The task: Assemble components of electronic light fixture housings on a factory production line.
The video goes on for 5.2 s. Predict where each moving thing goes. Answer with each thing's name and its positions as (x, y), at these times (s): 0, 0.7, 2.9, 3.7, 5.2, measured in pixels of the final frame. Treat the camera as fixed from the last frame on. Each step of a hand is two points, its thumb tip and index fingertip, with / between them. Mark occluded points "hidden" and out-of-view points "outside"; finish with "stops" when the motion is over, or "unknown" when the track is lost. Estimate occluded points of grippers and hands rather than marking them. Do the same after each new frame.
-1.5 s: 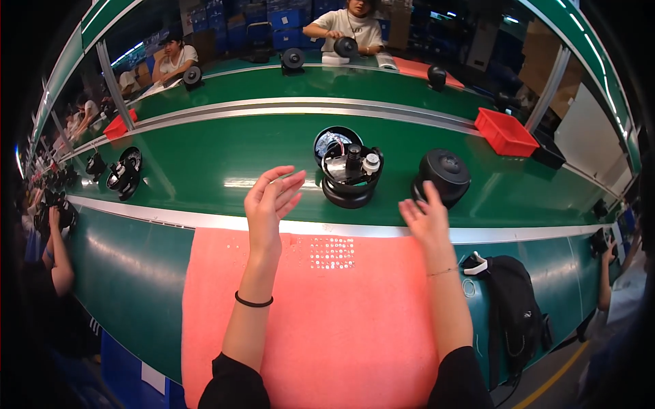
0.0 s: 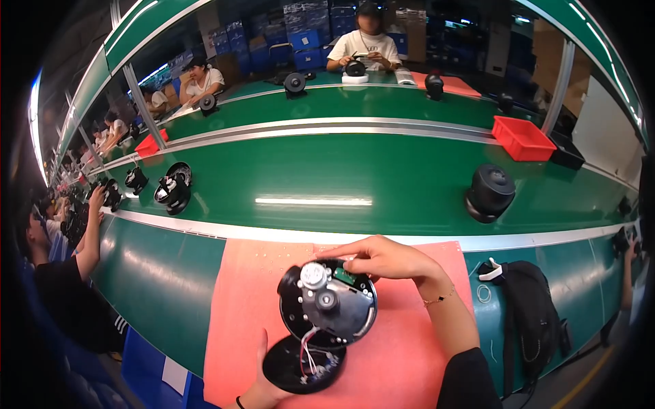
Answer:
black light housing with wired dome cover: (327, 307) (343, 322) (305, 289) (302, 288) (228, 291)
left hand: (261, 330)/(310, 331) (243, 382)/(253, 350) (327, 328)/(312, 326) (304, 322)/(282, 311) (278, 340)/(249, 335)
right hand: (348, 268)/(321, 258) (278, 387)/(260, 354) (421, 285)/(430, 243) (416, 276)/(424, 238) (314, 276)/(344, 288)

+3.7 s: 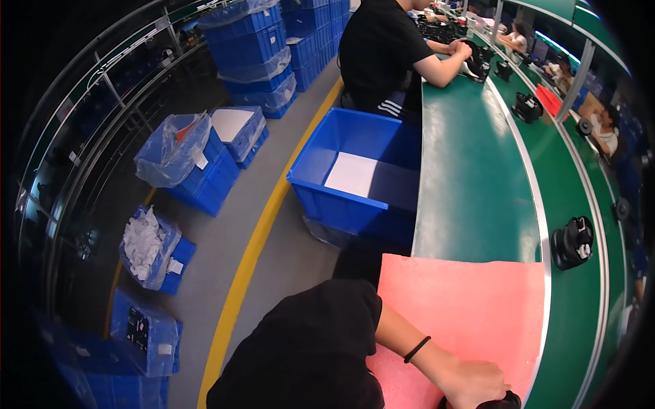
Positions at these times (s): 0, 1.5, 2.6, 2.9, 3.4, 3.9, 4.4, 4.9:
black light housing with wired dome cover: (499, 403) (478, 404) (472, 406) (475, 406) (476, 404) (475, 405) (481, 406) (514, 401)
left hand: outside/(486, 392) (461, 389)/(466, 358) (468, 399)/(484, 376) (472, 390)/(479, 363) (475, 390)/(478, 359) (477, 390)/(477, 358) (473, 389)/(478, 355) (476, 405)/(536, 372)
right hand: outside outside outside outside outside outside outside/(500, 401) outside/(531, 403)

